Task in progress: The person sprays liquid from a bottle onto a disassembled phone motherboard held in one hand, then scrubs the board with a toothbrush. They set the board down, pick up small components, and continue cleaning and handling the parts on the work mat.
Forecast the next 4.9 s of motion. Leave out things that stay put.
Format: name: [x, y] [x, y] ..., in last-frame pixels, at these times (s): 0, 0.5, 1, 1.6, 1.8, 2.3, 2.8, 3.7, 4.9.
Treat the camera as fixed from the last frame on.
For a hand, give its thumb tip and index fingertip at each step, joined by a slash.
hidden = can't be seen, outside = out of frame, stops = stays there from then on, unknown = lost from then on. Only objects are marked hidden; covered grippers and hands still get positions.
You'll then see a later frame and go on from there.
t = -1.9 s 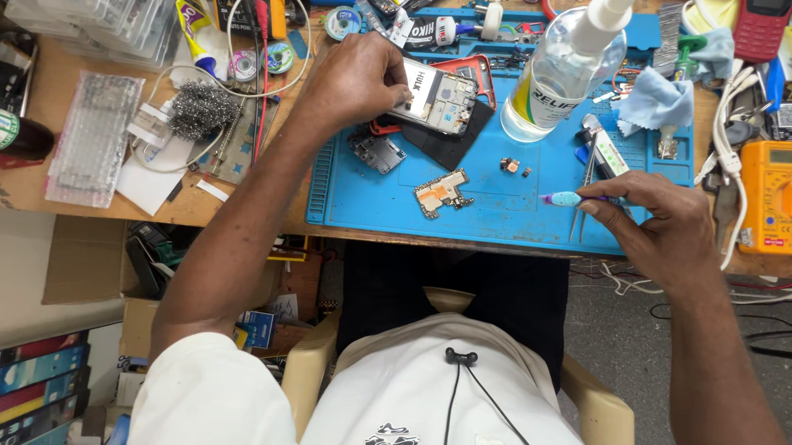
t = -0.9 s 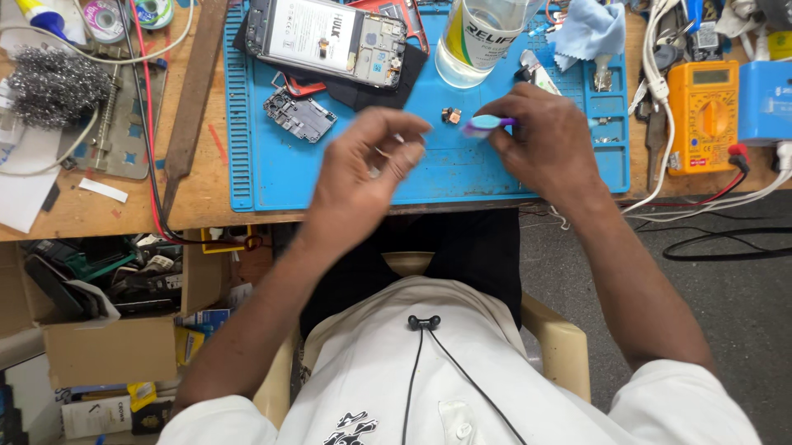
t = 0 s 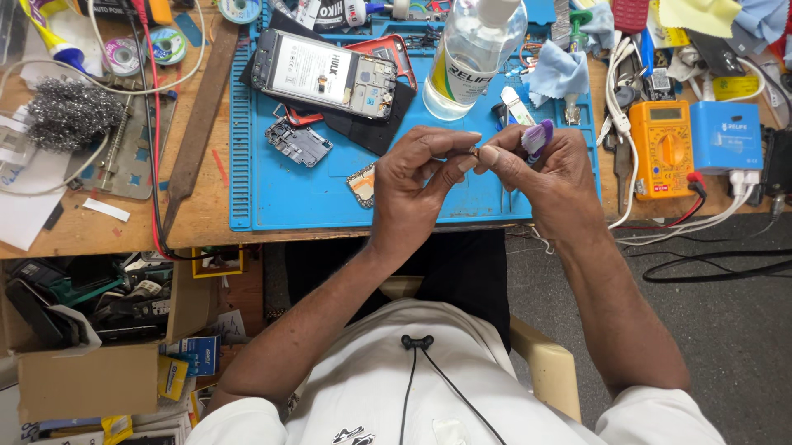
purple and light-blue toothbrush: [537, 141] [541, 139] [526, 158] [532, 164] [555, 155] [577, 144] [536, 158] [499, 145] [504, 180]
tiny camera module with copper flex: [475, 152] [460, 149] [456, 160] [456, 166] [462, 172] [381, 122] [299, 71] [298, 78] [298, 78]
square copper-backed camera module: [439, 146] [439, 146] [439, 146] [439, 146] [439, 146] [439, 146] [439, 146] hidden [439, 179]
left hand: [469, 165]/[472, 136] [455, 157]/[462, 145] [445, 164]/[455, 155] [451, 174]/[459, 163] [458, 181]/[465, 169] [436, 166]/[440, 152] [304, 70]/[301, 63] [403, 172]/[401, 140] [431, 188]/[445, 180]
right hand: [485, 157]/[485, 164] [565, 127]/[522, 133] [495, 160]/[507, 157] [480, 163]/[494, 157] [483, 163]/[498, 155] [528, 141]/[542, 133] [492, 154]/[501, 148] [455, 154]/[455, 136] [483, 188]/[482, 159]

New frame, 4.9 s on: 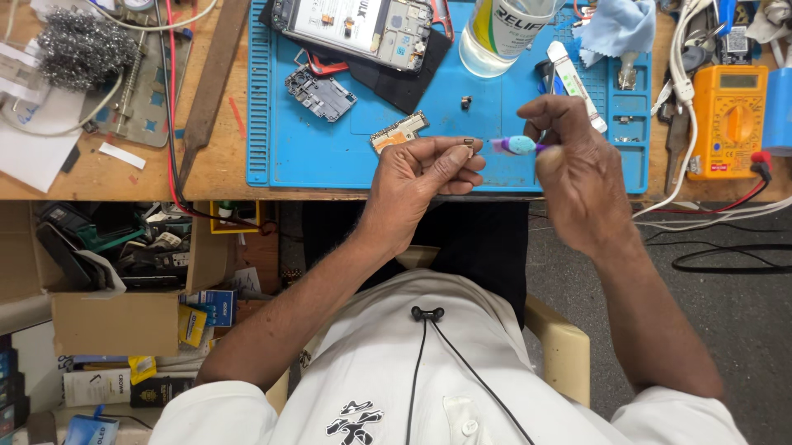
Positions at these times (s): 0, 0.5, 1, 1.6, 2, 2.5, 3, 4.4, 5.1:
purple and light-blue toothbrush: [544, 147] [557, 154] [552, 150] [563, 155] [555, 127] [563, 104] [559, 110] [562, 141] [589, 149]
square copper-backed camera module: [469, 143] [464, 152] [404, 85] outside outside stops
small camera module with orange ribbon: hidden hidden hidden hidden hidden [455, 103] [459, 103] [472, 113] [369, 46]
left hand: [460, 153]/[476, 146] [457, 156]/[470, 152] [452, 147]/[466, 146] outside outside [444, 94]/[463, 86] [454, 96]/[457, 90] [467, 116]/[470, 115] [401, 54]/[404, 47]
right hand: [520, 154]/[522, 122] [494, 146]/[508, 144] [492, 143]/[505, 139] [517, 147]/[525, 144] [529, 119]/[532, 115] [532, 109]/[541, 93] [522, 116]/[532, 103] [503, 124]/[517, 120] [547, 124]/[555, 116]

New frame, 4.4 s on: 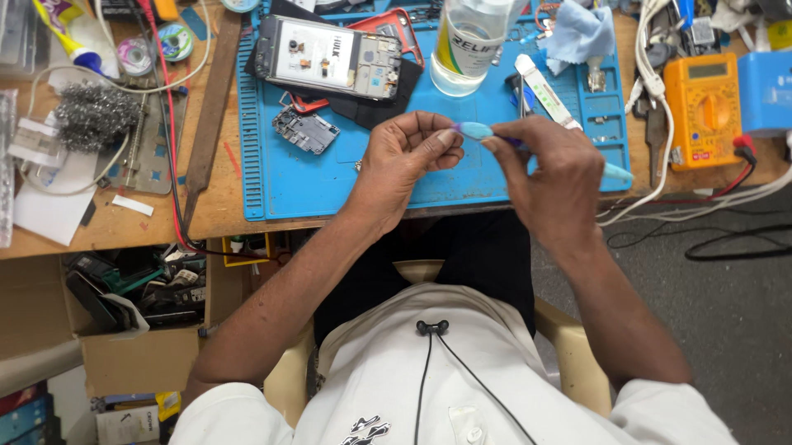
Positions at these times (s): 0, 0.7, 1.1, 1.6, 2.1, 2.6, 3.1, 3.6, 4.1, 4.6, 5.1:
purple and light-blue toothbrush: [542, 148] [569, 153] [555, 162] [509, 126] [509, 137] [507, 176] [518, 151] [559, 146] [551, 138] [544, 104] [540, 122]
small camera module with orange ribbon: [454, 131] [350, 81] [287, 51] [288, 56] stops
small black camera module: [441, 121] [441, 121] [441, 121] [447, 128] [453, 135] [461, 153] [457, 154] [458, 163] [452, 161] [329, 140] [395, 149]
left hand: [450, 134]/[454, 133] [379, 86]/[382, 78] [294, 37]/[293, 30] [323, 80]/[328, 63] [431, 161]/[437, 143] [451, 161]/[461, 150] [444, 163]/[458, 158] [447, 165]/[459, 168] [444, 161]/[456, 166] [319, 140]/[325, 135] [377, 184]/[377, 171]
right hand: [484, 138]/[497, 133] [527, 134]/[535, 125] [515, 146]/[523, 140] [459, 131]/[463, 115] [462, 142]/[468, 132] [476, 163]/[469, 149] [495, 164]/[489, 136] [488, 150]/[505, 146] [487, 149]/[503, 141] [513, 110]/[515, 100] [450, 193]/[448, 172]

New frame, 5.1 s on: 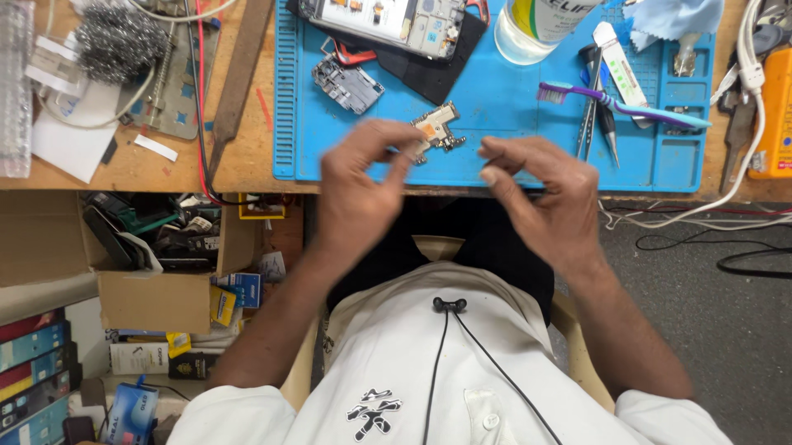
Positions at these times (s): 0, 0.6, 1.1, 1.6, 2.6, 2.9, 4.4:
clear Relife spray bottle: [547, 12] [547, 12] [547, 12] [547, 12] outside outside hidden
small black camera module: [437, 112] [514, 131] [512, 108] stops
left hand: [415, 151]/[417, 136] [406, 200]/[404, 177] [290, 326]/[276, 321] [343, 219]/[326, 207] [322, 250]/[273, 223] [213, 215]/[175, 204] outside
right hand: [491, 170]/[493, 146] [528, 143]/[526, 123] [583, 325]/[592, 320] unknown

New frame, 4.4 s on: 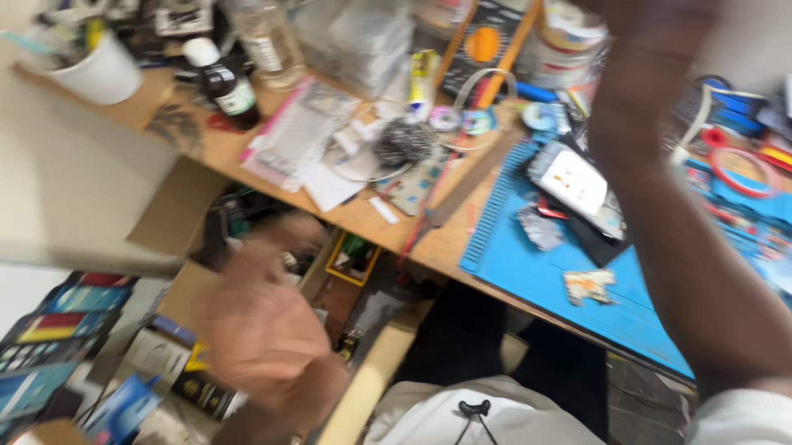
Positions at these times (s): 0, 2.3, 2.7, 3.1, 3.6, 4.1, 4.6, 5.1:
phone motherboard with copper patch: [589, 287] [589, 287] [589, 287] [598, 291] [652, 338] [594, 283] [586, 279] [600, 279]
left hand: [320, 325]/[271, 240] [589, 404]/[619, 376] [553, 306]/[555, 266] [557, 302]/[562, 274] [577, 344]/[585, 326] [570, 284]/[575, 263] [567, 282]/[575, 262] [583, 283]/[591, 257]
right hand: [663, 10]/outside outside [649, 332]/[661, 320] [658, 345]/[668, 333] [668, 345]/[674, 332] [649, 328]/[655, 311] [655, 327]/[660, 311] [643, 314]/[648, 303]

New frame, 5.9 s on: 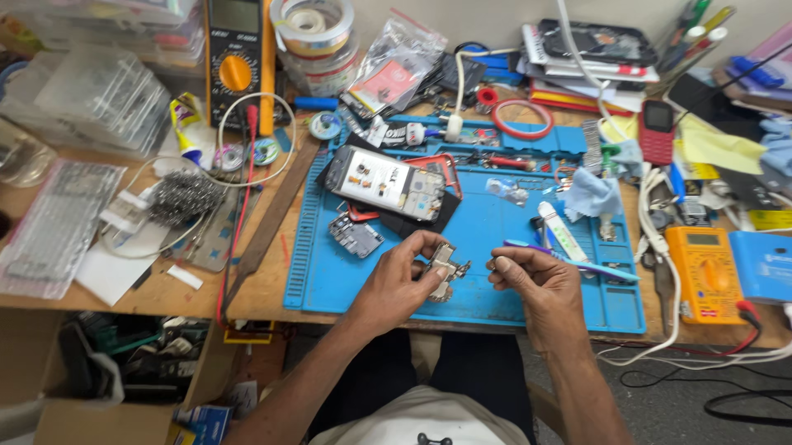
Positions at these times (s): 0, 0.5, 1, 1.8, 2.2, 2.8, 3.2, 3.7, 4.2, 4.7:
small black camera module: [490, 265] [474, 263] [484, 255] [462, 258] [458, 262] [456, 264] [456, 266] [454, 269] [451, 270] hidden
right hand: [501, 264]/[496, 252] [485, 264]/[481, 251] [494, 254]/[492, 241] [470, 258]/[480, 232] [467, 259]/[478, 229] [465, 261]/[477, 228] [467, 263]/[477, 232] [460, 268]/[473, 234] [457, 269]/[470, 231] [462, 264]/[473, 228]

